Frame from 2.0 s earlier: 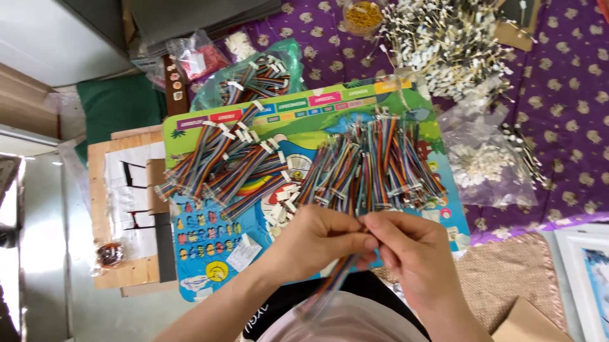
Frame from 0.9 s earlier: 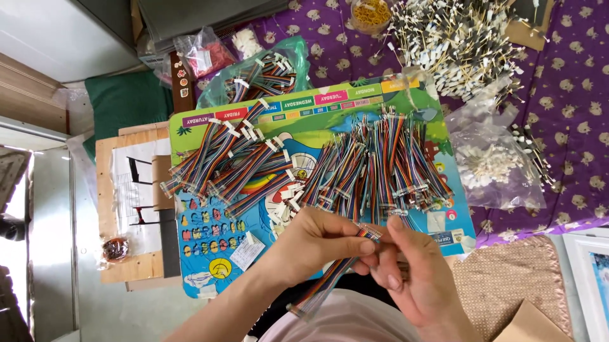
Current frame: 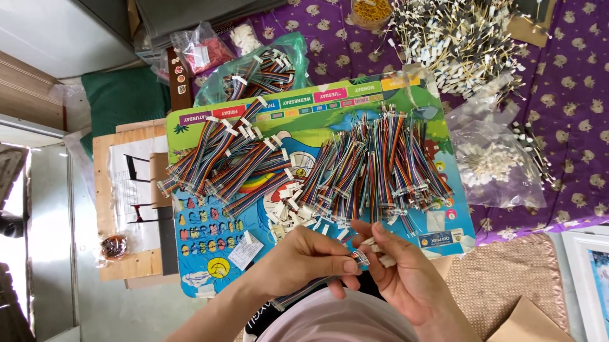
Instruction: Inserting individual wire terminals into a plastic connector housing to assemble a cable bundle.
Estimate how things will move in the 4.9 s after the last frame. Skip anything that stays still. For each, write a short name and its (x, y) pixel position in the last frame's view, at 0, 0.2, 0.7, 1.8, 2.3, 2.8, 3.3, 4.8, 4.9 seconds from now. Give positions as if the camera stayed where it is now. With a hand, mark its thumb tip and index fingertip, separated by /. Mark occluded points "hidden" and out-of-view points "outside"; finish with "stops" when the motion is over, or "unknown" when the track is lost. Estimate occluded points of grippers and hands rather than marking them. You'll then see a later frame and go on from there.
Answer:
multicolored ribbon cable: (319, 280) (316, 284) (305, 290) (297, 277) (301, 265) (304, 257) (248, 188) stops
multicolored ribbon cable: hidden hidden hidden hidden hidden hidden hidden (368, 236) (392, 230)
white plastic connector housing: (369, 243) (367, 243) (354, 275) (357, 271) (358, 259) (357, 252) hidden (281, 176) (281, 176)
left hand: (354, 266)/(359, 274) (353, 272)/(356, 279) (349, 287)/(352, 293) (346, 279)/(338, 288) (344, 266)/(336, 282) (348, 256)/(334, 270) (274, 168)/(272, 173) (361, 205)/(378, 207) (356, 195)/(373, 202)
right hand: (379, 227)/(359, 225) (376, 232)/(362, 233) (355, 276)/(346, 269) (362, 270)/(357, 262) (361, 261)/(358, 255) (359, 254)/(360, 247) (365, 239)/(361, 244) (379, 282)/(380, 300) (423, 299)/(418, 295)

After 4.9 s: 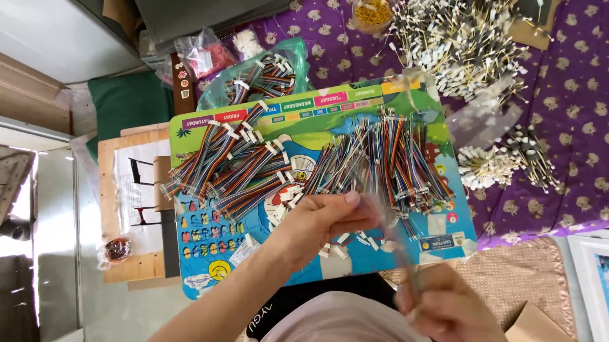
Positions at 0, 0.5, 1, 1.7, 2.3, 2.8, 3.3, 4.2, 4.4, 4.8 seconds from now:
multicolored ribbon cable: (392, 233) (367, 217) (355, 223) (349, 220) (354, 229) (358, 256) (356, 259) (349, 271) (350, 274) (348, 280)
left hand: (355, 198)/(372, 205) (381, 235)/(383, 244) (368, 211)/(365, 225) (357, 202)/(363, 211) (367, 218)/(368, 230) (369, 246)/(333, 259) (375, 252)/(338, 267) (371, 267)/(368, 279) (367, 264)/(370, 271) (370, 270)/(368, 281)
right hand: (423, 303)/(417, 298) (375, 268)/(386, 287) (373, 277)/(378, 295) (368, 275)/(374, 293) (365, 285)/(381, 308) (379, 245)/(374, 239) (379, 233)/(370, 228) (380, 212)/(357, 217) (405, 210)/(374, 221) (375, 212)/(355, 220)

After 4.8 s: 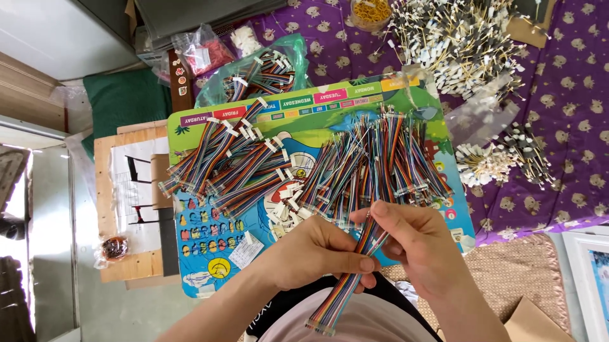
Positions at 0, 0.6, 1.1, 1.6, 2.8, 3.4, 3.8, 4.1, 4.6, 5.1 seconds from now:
multicolored ribbon cable: (350, 276) (350, 283) (345, 286) (342, 286) (345, 284) (343, 284) (327, 275) (331, 270) (327, 264) (312, 261)
left hand: (372, 266)/(371, 277) (379, 254)/(386, 254) (375, 258)/(383, 258) (371, 259)/(375, 268) (371, 255)/(376, 259) (368, 256)/(377, 257) (371, 235)/(375, 246) (369, 236)/(373, 249) (365, 236)/(372, 245) (345, 240)/(350, 252)
right hand: (376, 208)/(357, 216) (371, 213)/(351, 218) (380, 213)/(357, 224) (378, 213)/(348, 227) (388, 213)/(358, 222) (374, 211)/(391, 247) (367, 210)/(359, 213) (366, 214)/(356, 212) (370, 215)/(355, 217) (370, 238)/(359, 220)

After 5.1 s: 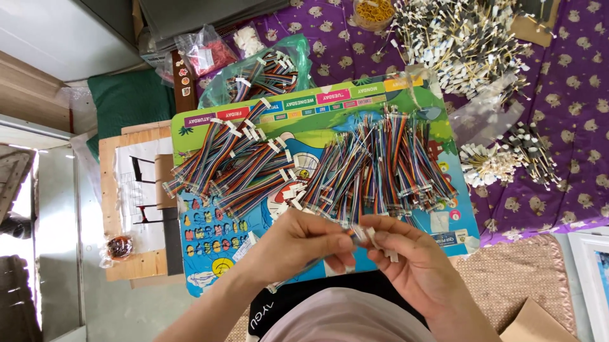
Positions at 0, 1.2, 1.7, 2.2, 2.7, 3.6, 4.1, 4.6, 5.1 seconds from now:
multicolored ribbon cable: (316, 261) (318, 266) (315, 262) (318, 264) (318, 262) (314, 259) (312, 257) (310, 251) (309, 250)
white plastic connector housing: (372, 237) (381, 255) (377, 254) (387, 248) (382, 246) (376, 254) (372, 254) (365, 249) (364, 244)
left hand: (349, 241)/(353, 252) (366, 265)/(365, 275) (360, 262)/(358, 273) (364, 261)/(361, 275) (361, 260)/(360, 273) (361, 263)/(350, 274) (357, 262)/(350, 273) (360, 255)/(339, 265) (351, 246)/(337, 263)
right hand: (374, 239)/(362, 220) (388, 256)/(375, 242) (385, 255)/(371, 242) (391, 246)/(380, 241) (386, 244)/(375, 237) (383, 254)/(374, 241) (374, 257)/(362, 252) (364, 251)/(362, 255) (367, 247)/(361, 240)

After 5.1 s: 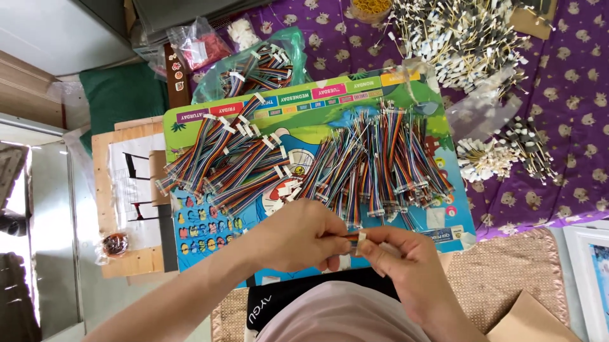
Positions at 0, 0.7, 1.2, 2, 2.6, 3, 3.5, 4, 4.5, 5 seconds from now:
multicolored ribbon cable: (304, 250) (301, 254) (304, 258) (303, 233) (244, 160) stops
multicolored ribbon cable: hidden hidden hidden hidden hidden hidden (356, 172) (355, 193) (370, 193) (351, 200)
white plastic connector housing: (361, 243) (356, 246) (359, 249) (359, 236) (281, 148) stops
left hand: (346, 246)/(332, 263) (339, 233)/(320, 252) (339, 236)/(326, 249) (348, 241)/(341, 241) (315, 179)/(311, 179) (329, 188)/(324, 178) (343, 203)/(342, 201) (351, 206)/(369, 211) (366, 233)/(357, 229) (358, 209)/(371, 210)
right hand: (363, 247)/(357, 239) (359, 249)/(355, 241) (361, 250)/(354, 247) (363, 240)/(356, 235) (366, 228)/(357, 228) (356, 226)/(346, 232) (359, 217)/(365, 231) (357, 237)/(373, 258) (364, 246)/(378, 270) (361, 252)/(354, 259)

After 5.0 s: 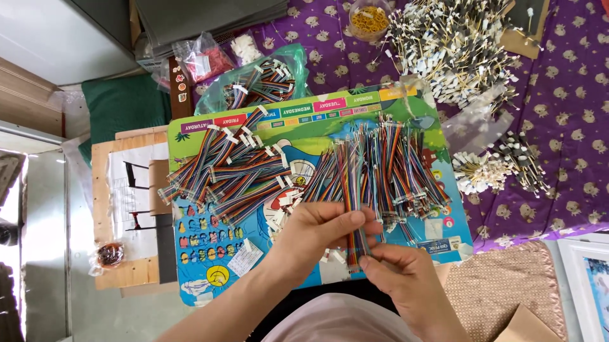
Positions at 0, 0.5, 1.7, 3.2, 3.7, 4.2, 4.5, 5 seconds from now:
multicolored ribbon cable: (352, 209) (350, 260) (340, 265) (323, 257) (319, 272) (315, 279) (311, 281) (311, 274)
white plastic connector housing: hidden hidden hidden (383, 238) (363, 237) (357, 257) (365, 269) (368, 266)
left hand: (360, 217)/(372, 219) (383, 238)/(376, 254) (368, 242)/(373, 251) (351, 232)/(359, 234) (352, 259)/(356, 266) (356, 272)/(361, 275) (355, 280)/(350, 290) (355, 272)/(350, 282)
right hand: (361, 261)/(355, 267) (399, 216)/(375, 218) (391, 216)/(377, 244) (395, 224)/(364, 202) (368, 245)/(361, 235) (364, 264)/(355, 245) (368, 271)/(363, 261) (373, 268)/(367, 256)

